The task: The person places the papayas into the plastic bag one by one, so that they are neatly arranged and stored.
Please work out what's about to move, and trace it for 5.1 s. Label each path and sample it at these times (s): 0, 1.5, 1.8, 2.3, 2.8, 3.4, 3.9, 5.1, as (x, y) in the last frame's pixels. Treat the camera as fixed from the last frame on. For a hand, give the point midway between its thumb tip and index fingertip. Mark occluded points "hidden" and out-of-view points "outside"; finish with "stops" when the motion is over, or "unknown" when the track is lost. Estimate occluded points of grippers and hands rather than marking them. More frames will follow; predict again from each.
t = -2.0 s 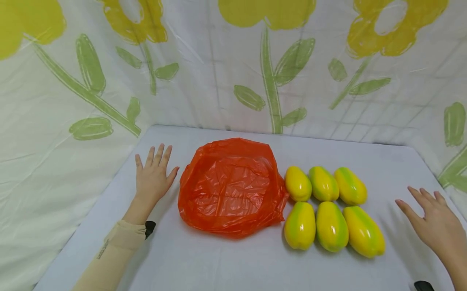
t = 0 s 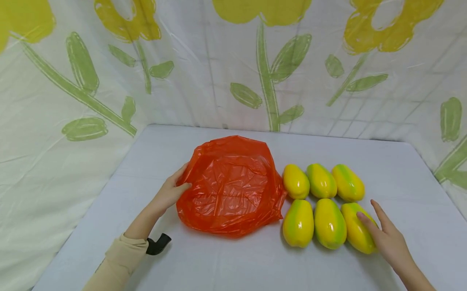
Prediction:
yellow-green papaya: (360, 229) (365, 227) (367, 220) (345, 208) (309, 189) (289, 178) (256, 165) (216, 173)
right hand: (366, 204) (364, 204) (365, 198) (345, 189) (310, 170) (288, 158) (254, 148) (209, 162)

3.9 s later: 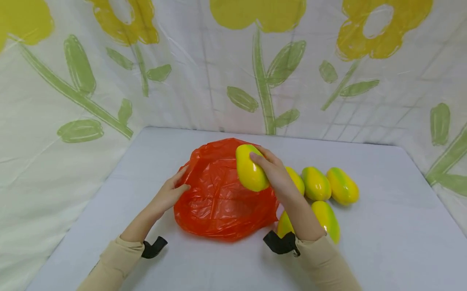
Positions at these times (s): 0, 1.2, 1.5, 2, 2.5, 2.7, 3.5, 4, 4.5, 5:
yellow-green papaya: (252, 167) (212, 175) (211, 174) (212, 168) (209, 170) stops
right hand: (250, 150) (206, 164) (207, 162) (212, 155) (208, 157) (206, 159) (206, 158) (210, 155) (210, 160) (208, 181)

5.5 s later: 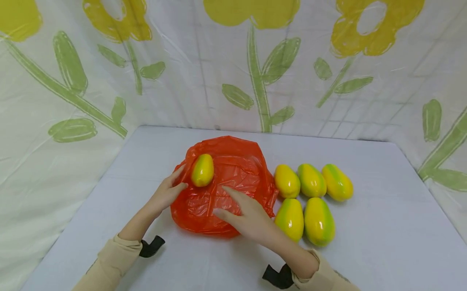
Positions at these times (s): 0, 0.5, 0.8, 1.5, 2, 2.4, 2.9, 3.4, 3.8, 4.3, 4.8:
right hand: (214, 198) (228, 217) (239, 219) (264, 221) (280, 233) (311, 226) (333, 208) (327, 205) (321, 204) (319, 203) unknown

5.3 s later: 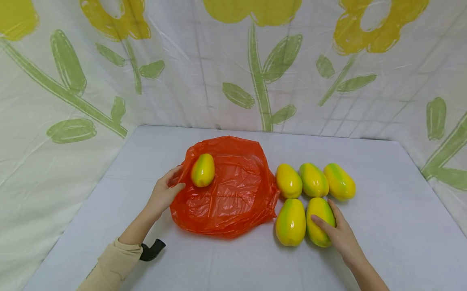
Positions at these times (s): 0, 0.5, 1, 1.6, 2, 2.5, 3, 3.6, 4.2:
yellow-green papaya: (322, 222) (322, 222) (322, 221) (323, 221) (324, 221) (325, 220) (326, 219) (319, 214) (308, 210)

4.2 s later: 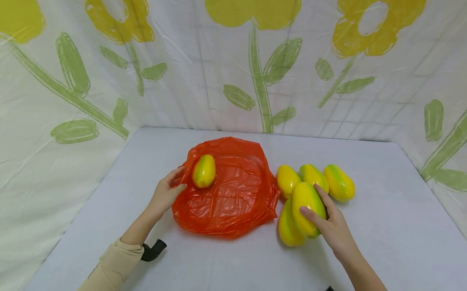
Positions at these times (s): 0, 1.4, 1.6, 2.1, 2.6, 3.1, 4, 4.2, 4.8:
yellow-green papaya: (309, 209) (266, 198) (261, 197) (249, 187) (240, 175) (232, 166) (230, 168) stops
right hand: (306, 194) (262, 182) (256, 182) (244, 169) (236, 159) (228, 151) (226, 156) stops

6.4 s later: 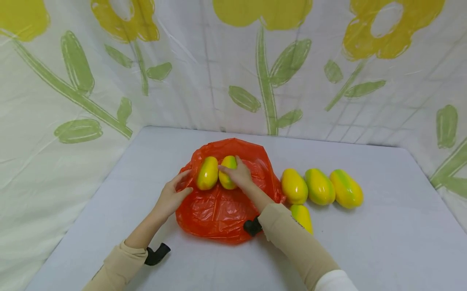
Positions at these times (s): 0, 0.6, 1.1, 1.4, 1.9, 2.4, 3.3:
right hand: (227, 160) (235, 158) (245, 157) (250, 157) (259, 166) (267, 184) unknown

